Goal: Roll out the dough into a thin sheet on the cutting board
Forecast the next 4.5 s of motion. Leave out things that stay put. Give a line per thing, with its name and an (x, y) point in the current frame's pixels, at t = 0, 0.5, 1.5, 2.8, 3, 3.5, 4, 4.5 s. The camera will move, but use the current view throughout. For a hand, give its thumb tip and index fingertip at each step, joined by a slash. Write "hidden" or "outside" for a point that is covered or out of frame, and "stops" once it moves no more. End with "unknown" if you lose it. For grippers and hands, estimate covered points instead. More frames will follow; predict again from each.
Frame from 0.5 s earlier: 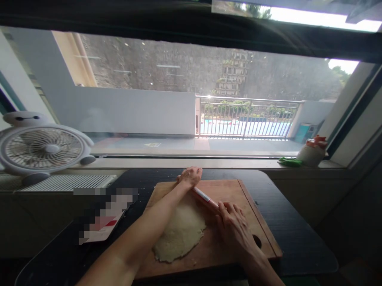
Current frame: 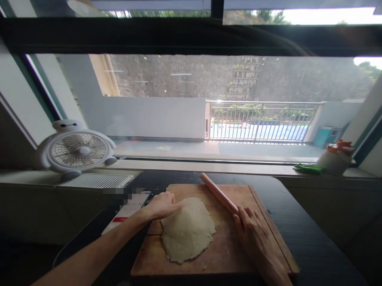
wooden rolling pin with red label: (222, 197) (221, 196) (211, 204) (213, 211) (215, 207) (208, 210) (212, 208) (216, 206)
left hand: (182, 203)/(172, 208) (187, 194)/(187, 198) unknown
right hand: (238, 217)/(236, 211) (236, 218)/(235, 209) (232, 222)/(228, 217) (233, 236)/(224, 218) (236, 232)/(227, 216) (234, 243)/(221, 219) (236, 241)/(222, 218) (237, 238)/(225, 226)

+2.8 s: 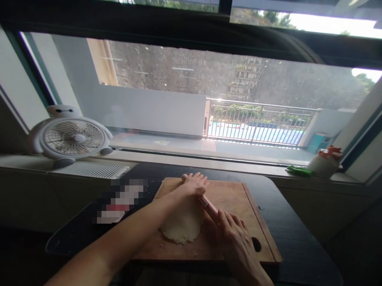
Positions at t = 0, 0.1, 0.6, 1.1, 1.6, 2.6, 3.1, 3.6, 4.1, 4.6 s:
wooden rolling pin with red label: (207, 204) (209, 201) (202, 203) (207, 202) (210, 200) (210, 201) (201, 205) (212, 194) stops
pale sheet of dough: (182, 219) (182, 219) (182, 219) (182, 219) (182, 219) (182, 219) (182, 219) (182, 219) (187, 220) (190, 223)
left hand: (209, 183)/(207, 179) (215, 180)/(212, 178) (204, 186)/(205, 180) (206, 186)/(206, 180) (216, 180)/(211, 171) (216, 180)/(212, 174) (200, 187)/(201, 178) unknown
right hand: (224, 228)/(218, 211) (228, 224)/(220, 209) (225, 233)/(215, 212) (227, 232)/(215, 211) (228, 230)/(218, 218) (229, 232)/(220, 227) (218, 232)/(208, 211) (230, 213)/(226, 203) (230, 214)/(228, 203) (228, 216)/(228, 205)

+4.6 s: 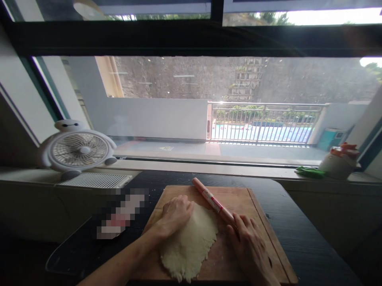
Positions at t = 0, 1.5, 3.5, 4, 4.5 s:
wooden rolling pin with red label: (215, 203) (200, 216) (212, 211) (203, 221) (212, 214)
pale sheet of dough: (190, 238) (180, 240) stops
right hand: (233, 227)/(232, 215) (218, 244)/(217, 226) (236, 247)/(233, 231) (223, 253)/(219, 233) (235, 251)/(231, 233)

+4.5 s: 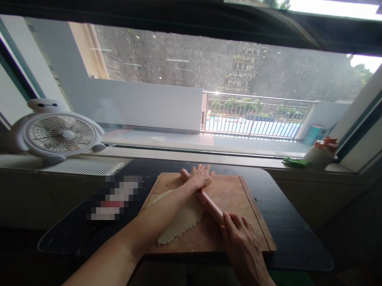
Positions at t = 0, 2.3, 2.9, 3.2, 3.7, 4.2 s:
wooden rolling pin with red label: (205, 199) (207, 190) (204, 184) (188, 193) (178, 186) (184, 191)
left hand: (214, 172)/(210, 167) (175, 191)/(170, 193) (177, 183)/(176, 188) (167, 179)/(169, 182) (163, 183)/(165, 185) (169, 177)/(169, 181)
right hand: (225, 228)/(222, 213) (226, 214)/(226, 203) (222, 202)/(222, 203) (207, 196)/(207, 197) (182, 176)/(184, 179) (188, 177)/(190, 178)

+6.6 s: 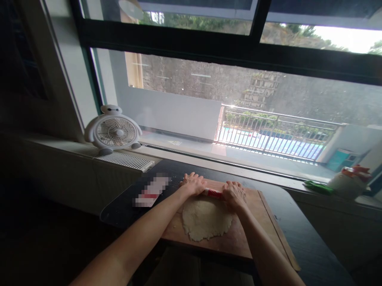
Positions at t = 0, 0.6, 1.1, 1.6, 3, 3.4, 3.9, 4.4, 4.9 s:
right hand: (227, 186)/(226, 187) (226, 183)/(227, 183) (227, 182)/(227, 182) (227, 184)/(227, 185) (225, 183)/(225, 185) (224, 185)/(223, 189) (229, 191)/(229, 195) stops

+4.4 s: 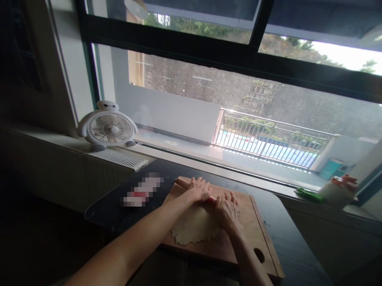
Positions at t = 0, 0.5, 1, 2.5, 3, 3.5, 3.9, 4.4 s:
wooden rolling pin with red label: (208, 198) (209, 196) (207, 198) (212, 199) (217, 199) (209, 201) (205, 194) (200, 199)
left hand: (212, 189)/(211, 186) (213, 186)/(212, 185) (209, 190)/(208, 189) (221, 188)/(219, 187) unknown
right hand: (220, 198)/(220, 200) (221, 196)/(220, 197) (216, 199)/(219, 199) (224, 229)/(222, 210) (233, 221)/(229, 207) (228, 226)/(222, 208) (216, 195)/(214, 197) (213, 188)/(211, 187)

